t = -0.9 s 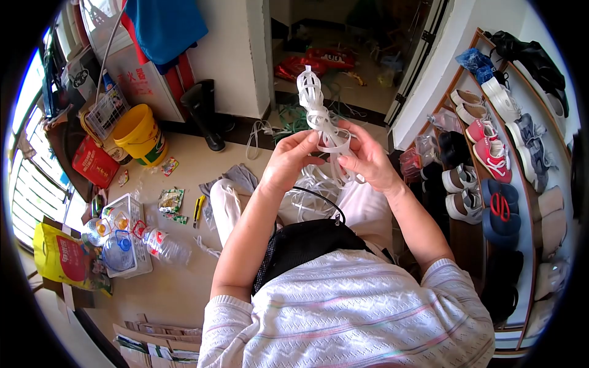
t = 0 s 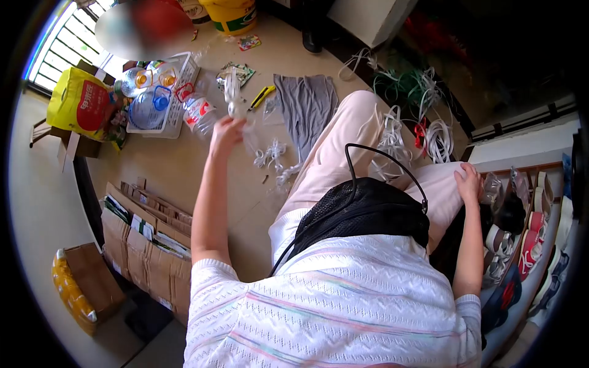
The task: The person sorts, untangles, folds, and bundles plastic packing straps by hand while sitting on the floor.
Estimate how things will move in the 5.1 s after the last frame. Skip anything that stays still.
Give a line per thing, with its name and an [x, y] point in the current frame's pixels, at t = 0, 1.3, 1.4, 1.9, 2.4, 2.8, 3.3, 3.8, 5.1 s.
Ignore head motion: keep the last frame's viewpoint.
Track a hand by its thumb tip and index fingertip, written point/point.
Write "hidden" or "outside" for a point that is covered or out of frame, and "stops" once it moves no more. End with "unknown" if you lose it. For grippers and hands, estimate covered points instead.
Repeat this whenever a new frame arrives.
tied white strap bundle: [232, 96] [226, 153] [226, 153] [226, 153] hidden hidden hidden hidden hidden
long loose white packing strap: [390, 147] [390, 147] [382, 141] [450, 90] [496, 61] [535, 69] [553, 120] [531, 123] [529, 137]
left hand: [246, 120]/[246, 120] [395, 69]/[393, 66] [395, 71]/[392, 68] [420, 85]/[414, 87] [406, 21]/[405, 17] [444, 12]/[439, 14] [548, 60]/[542, 54] unknown
right hand: [458, 171]/[464, 162] [388, 146]/[391, 147] [390, 146]/[392, 148] [502, 86]/[499, 85] [568, 127]/[565, 124] unknown

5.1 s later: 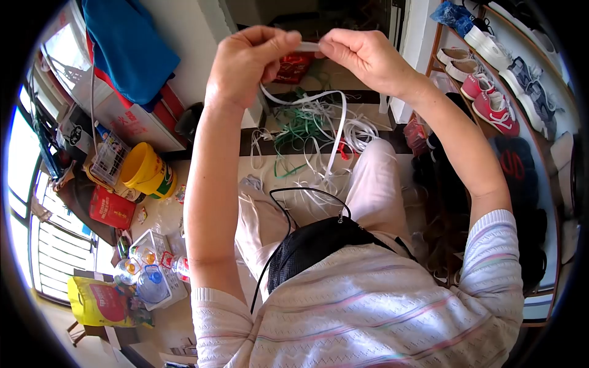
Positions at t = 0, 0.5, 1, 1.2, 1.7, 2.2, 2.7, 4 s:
long loose white packing strap: [318, 94] [325, 90] [302, 111] [292, 108] [332, 51] [327, 67] [332, 62] [347, 101]
left hand: [293, 35]/[292, 45] outside [330, 31]/[333, 45] [299, 17]/[295, 29] [293, 44]/[305, 32] [326, 76]/[324, 64] [329, 39]/[334, 28] [336, 100]/[330, 100]
right hand: [319, 50]/[319, 51] [290, 16]/[291, 33] outside outside [365, 20]/outside [331, 86]/[338, 71] [291, 100]/[304, 100] [345, 112]/[328, 87]

